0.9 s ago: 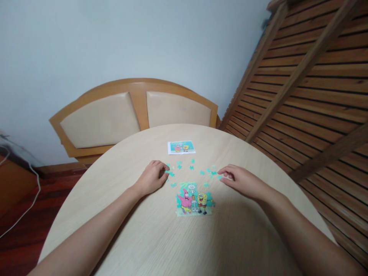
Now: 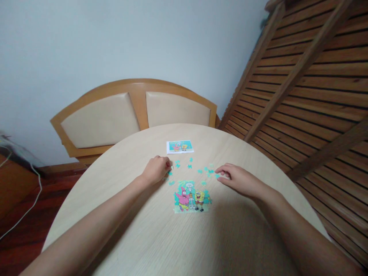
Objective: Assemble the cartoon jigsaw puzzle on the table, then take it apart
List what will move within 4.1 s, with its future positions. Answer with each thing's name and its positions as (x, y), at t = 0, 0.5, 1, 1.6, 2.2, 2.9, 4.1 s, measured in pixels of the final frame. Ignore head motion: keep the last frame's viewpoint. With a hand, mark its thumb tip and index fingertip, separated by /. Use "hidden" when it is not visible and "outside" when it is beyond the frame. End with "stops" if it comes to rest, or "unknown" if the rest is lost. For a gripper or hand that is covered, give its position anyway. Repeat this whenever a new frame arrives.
pale green puzzle piece: (171, 166) (195, 184) (197, 195) (209, 207) stops
left hand: (169, 167)/(169, 168) (193, 184)/(193, 183) (199, 191)/(194, 190) (196, 214)/(204, 212) (195, 215)/(202, 213) (195, 215)/(202, 213) (156, 171)/(158, 170)
right hand: (218, 177)/(215, 174) (203, 187)/(197, 183) (201, 198)/(197, 198) (216, 209)/(214, 213) (215, 213)/(215, 215) (213, 212)/(214, 215) (210, 176)/(207, 168)

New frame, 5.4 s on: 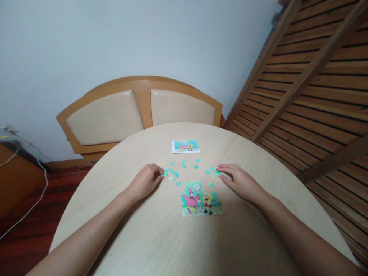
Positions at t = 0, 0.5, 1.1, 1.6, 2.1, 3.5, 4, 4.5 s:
turquoise puzzle piece: (165, 175) (168, 176) (173, 181) hidden hidden hidden hidden hidden
left hand: (163, 176)/(163, 176) (167, 176)/(168, 178) (172, 179)/(174, 181) (166, 174)/(168, 175) (170, 180)/(170, 180) (174, 183)/(179, 186) (178, 185)/(183, 186) (176, 185)/(181, 185)

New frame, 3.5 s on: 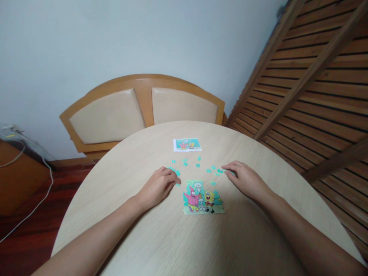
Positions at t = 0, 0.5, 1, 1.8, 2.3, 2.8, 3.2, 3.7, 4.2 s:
turquoise puzzle piece: hidden hidden hidden (230, 176) (229, 178) (227, 182) (215, 185) (214, 180) (212, 181)
left hand: (175, 181)/(181, 184) (180, 183)/(185, 185) (178, 183)/(183, 184) (176, 177)/(178, 175) (181, 181)/(185, 177) (192, 219)/(202, 203) stops
right hand: (226, 171)/(221, 170) (226, 170)/(221, 169) (227, 170)/(222, 170) (233, 177)/(230, 175) (230, 180)/(229, 176) (228, 184)/(226, 181) (214, 186)/(213, 189) (215, 179)/(212, 180) (214, 178)/(210, 179)

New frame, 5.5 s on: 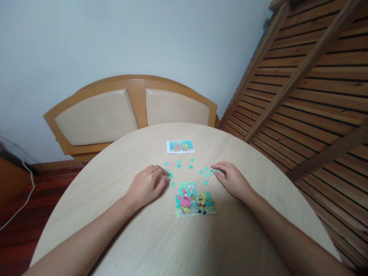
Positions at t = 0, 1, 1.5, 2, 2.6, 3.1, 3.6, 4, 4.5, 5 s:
pale green puzzle piece: hidden (221, 172) (222, 175) (222, 180) (218, 183) (212, 182) (213, 186) (213, 190) (214, 196) (213, 201)
left hand: (167, 179)/(168, 179) (156, 173)/(158, 173) (161, 181)/(162, 182) (163, 186)/(160, 187) (184, 212)/(195, 200) (180, 208)/(192, 196) (176, 204)/(189, 197) (182, 210)/(191, 197) (178, 205)/(189, 195) (178, 205)/(189, 195)
right hand: (215, 171)/(210, 168) (224, 171)/(220, 171) (224, 176)/(221, 175) (224, 179)/(222, 179) (222, 185)/(219, 182) (212, 184)/(211, 182) (213, 187)/(213, 184) (214, 192)/(214, 190) (218, 198)/(215, 196) (216, 205)/(213, 202)

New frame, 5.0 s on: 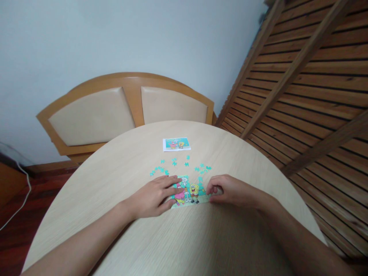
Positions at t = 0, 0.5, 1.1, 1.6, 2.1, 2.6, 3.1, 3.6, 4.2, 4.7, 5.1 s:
pale green puzzle piece: hidden hidden hidden (157, 185) (158, 184) (161, 186) (167, 201) (169, 206) (169, 206) (169, 205) (168, 208)
left hand: (174, 202)/(184, 192) (173, 200)/(185, 192) (173, 199)/(184, 189) (149, 171)/(148, 172) (157, 182)/(156, 182) (158, 187)/(161, 186) (167, 199)/(166, 204) (168, 201)/(167, 206) (167, 207)/(166, 200) (168, 209)/(168, 199) (161, 183)/(161, 178)
right hand: (212, 200)/(208, 198) (216, 200)/(210, 196) (214, 201)/(211, 198) (211, 172)/(206, 166) (208, 175)/(203, 169) (208, 175)/(203, 167) (193, 200)/(185, 190) (185, 206)/(178, 202) (184, 206)/(177, 201) (186, 209)/(177, 201) (205, 202)/(196, 177)

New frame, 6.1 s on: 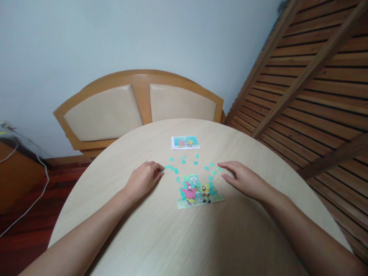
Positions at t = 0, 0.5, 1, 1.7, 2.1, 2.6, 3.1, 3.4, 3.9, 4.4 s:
partly assembled cartoon puzzle: (197, 192) (197, 192) (198, 192) (200, 199) stops
pale green puzzle piece: (221, 198) (221, 198) (220, 197) (225, 211) stops
left hand: (162, 173)/(162, 172) (161, 172)/(162, 172) (187, 212)/(190, 185) (176, 188)/(182, 177) (172, 178)/(177, 171) (177, 181)/(181, 176) (165, 171)/(167, 166) (159, 170)/(161, 167) (160, 173)/(161, 171) (168, 170)/(168, 169)
right hand: (222, 173)/(217, 166) (212, 178)/(209, 175) (213, 179)/(213, 177) (213, 175)/(210, 178) (214, 174)/(211, 174) (218, 171)/(213, 168) (223, 168)/(218, 165) (223, 168)/(219, 168) (225, 167)/(221, 167) (225, 168)/(223, 169)

